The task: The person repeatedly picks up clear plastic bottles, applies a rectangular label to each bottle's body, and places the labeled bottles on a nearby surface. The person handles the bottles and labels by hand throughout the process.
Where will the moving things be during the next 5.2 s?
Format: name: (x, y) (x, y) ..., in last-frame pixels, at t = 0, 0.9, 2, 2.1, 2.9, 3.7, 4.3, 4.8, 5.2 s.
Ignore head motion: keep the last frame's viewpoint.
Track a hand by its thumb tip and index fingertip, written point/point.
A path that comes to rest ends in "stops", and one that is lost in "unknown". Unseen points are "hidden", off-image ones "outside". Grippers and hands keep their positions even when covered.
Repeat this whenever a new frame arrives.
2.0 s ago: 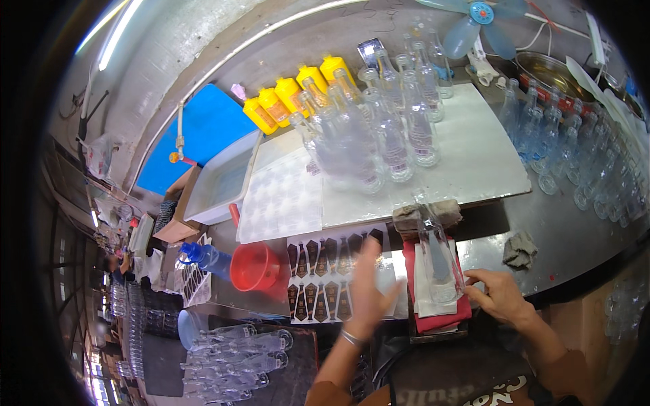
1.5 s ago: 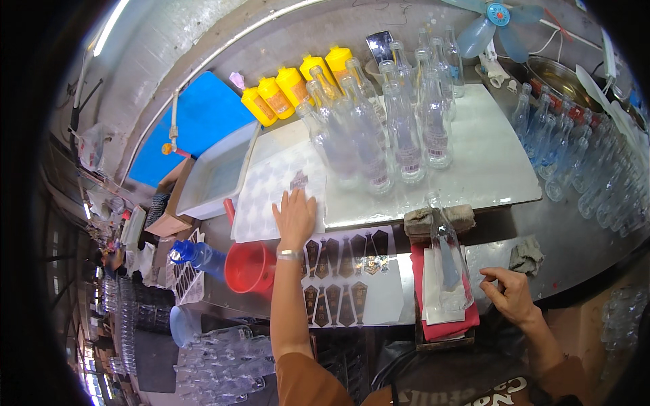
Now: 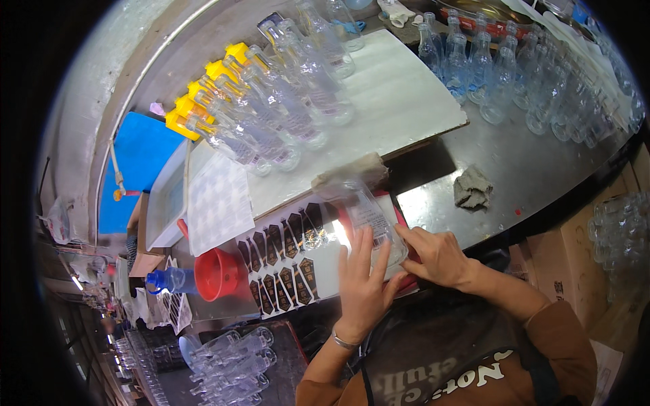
clear bottle: (370, 216) (369, 216) (369, 215) (369, 214) (373, 240) (367, 223) (374, 222) (364, 226) (362, 226)
black scraper card: hidden hidden (399, 196) (394, 200) hidden (375, 180) (399, 220) (415, 249) (415, 247)
clear barcode label: (372, 221) (371, 226) (375, 226) (375, 226) hidden (365, 231) (373, 227) (360, 237) (358, 239)
left hand: (397, 272)/(388, 241) (374, 237)/(361, 209) (373, 240)/(362, 212) (373, 240)/(362, 211) (400, 263)/(333, 237) (382, 274)/(334, 240) (391, 269)/(340, 237) (380, 275)/(349, 244) (378, 274)/(345, 245)
right hand: (406, 261)/(399, 227) (387, 237)/(383, 211) (403, 204)/(394, 187) (400, 205)/(391, 188) (364, 233)/(360, 226) (392, 215)/(387, 205) (359, 185)/(355, 177) (381, 219)/(386, 215) (380, 224)/(375, 215)

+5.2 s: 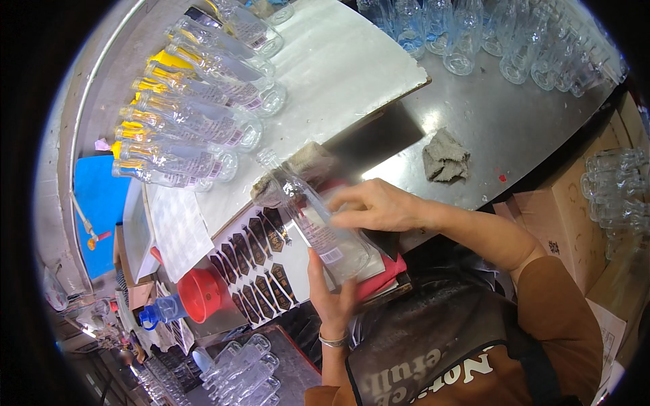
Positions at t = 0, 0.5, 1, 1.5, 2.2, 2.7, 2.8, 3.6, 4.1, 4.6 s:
clear bottle: (320, 225) (319, 224) (313, 222) (279, 256) (256, 265) stops
black scraper card: (383, 242) (378, 239) (371, 262) (373, 276) (389, 263) (290, 276) (280, 267) (270, 251) (277, 250) (289, 248)
left hand: (350, 271)/(308, 249) (352, 273)/(313, 248) (355, 267)/(310, 239) (214, 257)/(203, 254) (214, 236)/(211, 239) (220, 239)/(210, 242) (217, 239)/(211, 244) (176, 247)/(182, 244) (168, 268)/(160, 267) (217, 236)/(200, 221)
right hand: (336, 226)/(332, 211) (328, 226)/(335, 208) (329, 233)/(338, 223) (329, 258)/(317, 242) (349, 227)/(343, 222) (246, 266)/(248, 254) (240, 261)/(239, 247) (236, 251)/(215, 227) (242, 251)/(234, 233) (250, 252)/(243, 236)

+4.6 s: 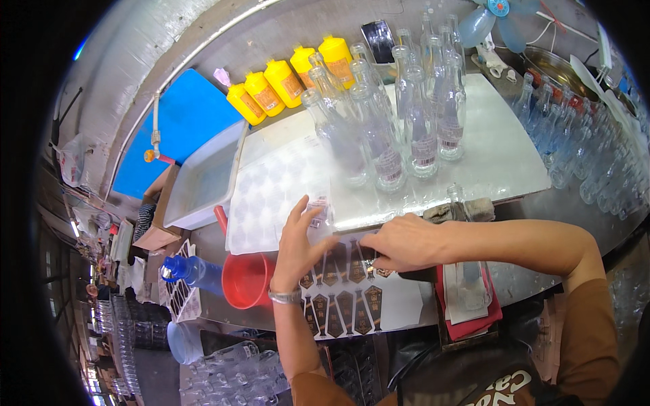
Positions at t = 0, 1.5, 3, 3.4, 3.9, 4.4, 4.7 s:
black scraper card: (418, 274) (396, 272) hidden hidden hidden hidden hidden
white backing sheet: (277, 197) (269, 202) (272, 197) (266, 192) (259, 190) (259, 188) (254, 191)
left hand: (328, 234)/(318, 211) (316, 231)/(311, 230) (285, 218)/(289, 218) (257, 211)/(252, 208) (310, 182)/(302, 179) (303, 182)/(303, 178) (291, 176)/(292, 174)
right hand: (375, 264)/(372, 246) (354, 259)/(345, 241) (339, 248)/(335, 237) (312, 228)/(301, 211) (310, 230)/(308, 222) (327, 223)/(325, 216) (323, 217)/(312, 191)

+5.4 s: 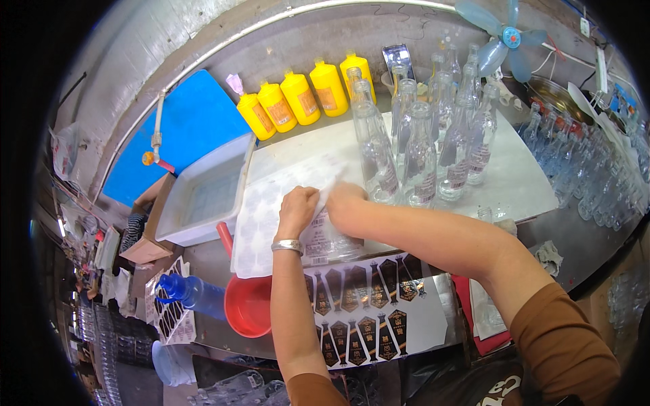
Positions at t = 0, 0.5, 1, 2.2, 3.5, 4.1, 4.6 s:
black scraper card: hidden hidden hidden hidden (447, 274) (457, 279) (476, 282)
white backing sheet: (270, 208) (272, 208) (271, 206) (284, 188) (232, 211) (208, 225) (158, 225)
left hand: (317, 194)/(316, 191) (321, 195)/(319, 193) (315, 194)/(316, 195) (281, 185)/(283, 187) (211, 209)/(215, 209) (172, 226)/(177, 223) (119, 212)/(127, 206)
right hand: (357, 231)/(346, 212) (338, 213)/(338, 201) (339, 224)/(338, 212) (337, 221)/(333, 209) (415, 242)/(420, 235) (427, 251)/(431, 247) (445, 249)/(442, 241)

